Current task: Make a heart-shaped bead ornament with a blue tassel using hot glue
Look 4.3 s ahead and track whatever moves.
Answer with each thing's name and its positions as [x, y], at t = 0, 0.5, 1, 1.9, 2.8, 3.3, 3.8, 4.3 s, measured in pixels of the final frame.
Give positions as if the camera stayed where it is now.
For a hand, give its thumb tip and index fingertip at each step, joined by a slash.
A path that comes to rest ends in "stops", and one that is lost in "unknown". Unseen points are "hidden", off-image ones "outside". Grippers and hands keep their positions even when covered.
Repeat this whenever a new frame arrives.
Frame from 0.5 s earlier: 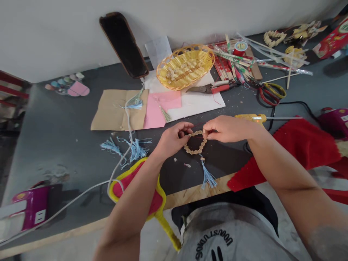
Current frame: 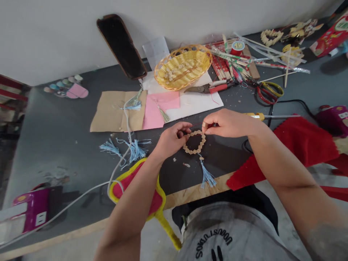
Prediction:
yellow hot glue gun: [254, 117] [254, 117] [253, 122] [251, 120] [269, 106] stops
left hand: [187, 138]/[192, 126] [188, 137]/[191, 126] [191, 134]/[191, 126] [190, 134]/[191, 126] [191, 131]/[191, 123] [193, 128]/[194, 121] [197, 122]/[195, 124] [199, 120]/[194, 123]
right hand: [208, 132]/[205, 136] [208, 131]/[203, 130] [273, 117]/[264, 114] [261, 135]/[262, 127] [214, 129]/[213, 130] [212, 126]/[210, 125] [208, 121]/[205, 123] [195, 108]/[188, 108]

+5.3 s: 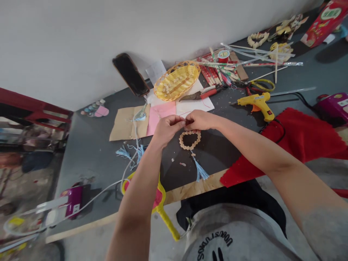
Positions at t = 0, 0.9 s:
left hand: [187, 123]/[185, 122] [185, 135]/[184, 134]

